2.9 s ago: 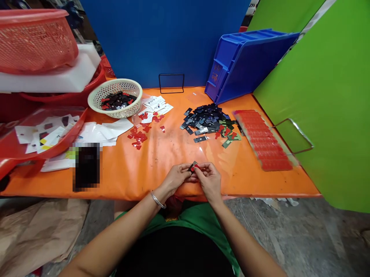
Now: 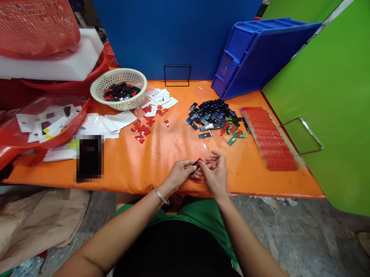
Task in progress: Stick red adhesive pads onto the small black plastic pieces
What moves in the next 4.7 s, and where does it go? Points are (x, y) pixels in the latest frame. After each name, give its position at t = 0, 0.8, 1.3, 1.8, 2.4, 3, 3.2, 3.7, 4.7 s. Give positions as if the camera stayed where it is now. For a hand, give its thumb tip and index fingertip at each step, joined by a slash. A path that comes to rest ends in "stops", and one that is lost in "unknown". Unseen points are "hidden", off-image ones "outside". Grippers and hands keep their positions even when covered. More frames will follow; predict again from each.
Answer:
small black plastic piece: (197, 164) (121, 84) hidden hidden hidden hidden hidden hidden hidden
red adhesive pad: (199, 161) (124, 82) hidden hidden hidden hidden hidden hidden hidden
clear plastic backing sheet: (218, 140) (218, 140) (218, 140) (223, 135) (235, 122) (197, 164) (195, 165) (197, 168) (197, 168)
left hand: (201, 167)/(203, 164) (132, 93)/(133, 90) (198, 141)/(196, 136) (209, 148)/(205, 137) (226, 159)/(221, 132) (175, 169)/(174, 160) (182, 170)/(184, 165) (208, 163)/(208, 160) (215, 157)/(218, 150)
right hand: (200, 160)/(206, 155) (226, 151)/(224, 155) (242, 134)/(241, 131) unknown

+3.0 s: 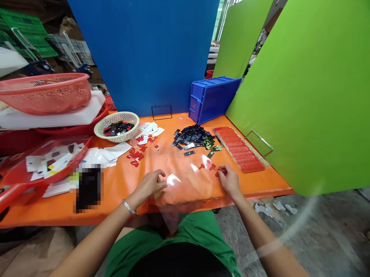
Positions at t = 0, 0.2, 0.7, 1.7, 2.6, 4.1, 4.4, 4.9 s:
small black plastic piece: (189, 153) (189, 153) (189, 153) (189, 153) hidden (166, 190) (173, 186) (171, 183)
left hand: (166, 183)/(165, 176) (173, 184)/(174, 179) (194, 175)/(194, 173) (199, 170)/(201, 164) unknown
right hand: (219, 168)/(220, 167) (211, 169)/(210, 168) (204, 164)/(204, 165) (206, 165)/(204, 166) (202, 169)/(205, 170) (199, 172)/(203, 172) stops

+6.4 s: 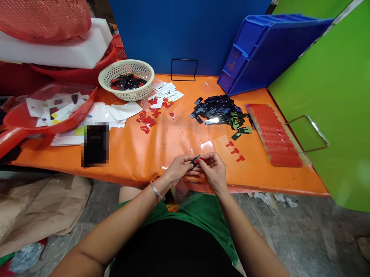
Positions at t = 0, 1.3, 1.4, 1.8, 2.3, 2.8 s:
red adhesive pad: (199, 158) (197, 161) (198, 158) (198, 157) (199, 158) (186, 130)
small black plastic piece: (195, 161) (195, 160) (195, 160) (196, 161) (196, 160) (182, 134)
left hand: (197, 166)/(203, 160) (198, 162)/(201, 160) (198, 162)/(202, 159) (199, 161)/(201, 160) (197, 163)/(202, 161) (182, 131)/(185, 129)
right hand: (199, 159)/(204, 159) (199, 160)/(201, 160) (201, 159)/(202, 160) (202, 156)/(203, 158) (199, 156)/(205, 156) (205, 154)/(202, 159)

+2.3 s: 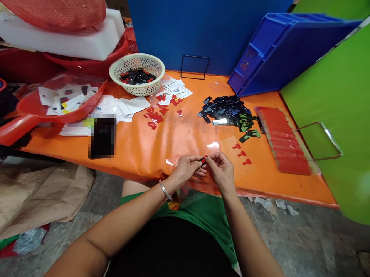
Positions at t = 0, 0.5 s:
red adhesive pad: (205, 158) (195, 128)
small black plastic piece: (202, 160) (191, 133)
left hand: (204, 163)/(209, 162) (191, 129)/(193, 128)

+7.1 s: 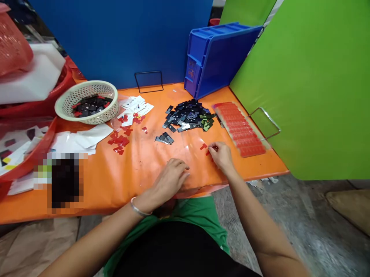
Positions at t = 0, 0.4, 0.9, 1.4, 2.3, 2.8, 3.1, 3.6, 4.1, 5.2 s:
red adhesive pad: (203, 146) (203, 146) (203, 146) (203, 146) (202, 146) (203, 150) (188, 158) (184, 162) (178, 171) (177, 172)
small black plastic piece: (168, 138) (168, 138) (168, 138) (168, 138) (168, 138) (168, 137) (168, 136) (173, 162) (176, 172) (176, 173)
left hand: (188, 172)/(190, 170) (197, 150)/(197, 149) (199, 152)/(199, 147) (198, 152)/(200, 144) (199, 152)/(201, 144) (180, 142)/(183, 140) (169, 139)/(170, 137) (174, 161)/(173, 158) (176, 178)/(180, 168) (177, 178)/(180, 168)
right hand: (212, 148)/(209, 150) (207, 144)/(206, 147) (206, 146)/(204, 146) (206, 146)/(205, 146) (208, 145)/(205, 145) (205, 149)/(209, 149) (190, 157)/(194, 158) (185, 161)/(191, 161) (177, 171)/(181, 170) (176, 172)/(180, 171)

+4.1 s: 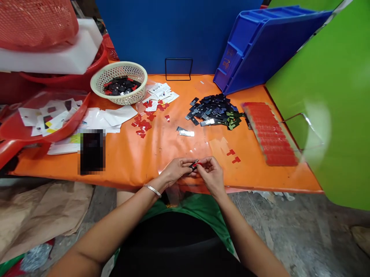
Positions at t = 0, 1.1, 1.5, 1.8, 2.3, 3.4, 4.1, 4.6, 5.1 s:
red adhesive pad: (198, 164) (197, 165) (196, 164) (196, 163) (195, 163) (195, 161) (170, 122) hidden hidden
small black plastic piece: (194, 165) (194, 167) (194, 166) (193, 166) (194, 166) (194, 164) (167, 126) hidden hidden
left hand: (195, 171)/(199, 161) (196, 171)/(200, 162) (198, 167)/(200, 162) (198, 165)/(198, 160) (198, 165)/(198, 160) (197, 164)/(197, 161) (171, 127)/(169, 124) unknown
right hand: (197, 164)/(201, 164) (196, 165)/(200, 165) (196, 165)/(199, 166) (197, 166)/(197, 166) (199, 161)/(200, 163) (196, 161)/(197, 164) (200, 156)/(197, 165) (213, 158)/(211, 160) (235, 151)/(232, 152)

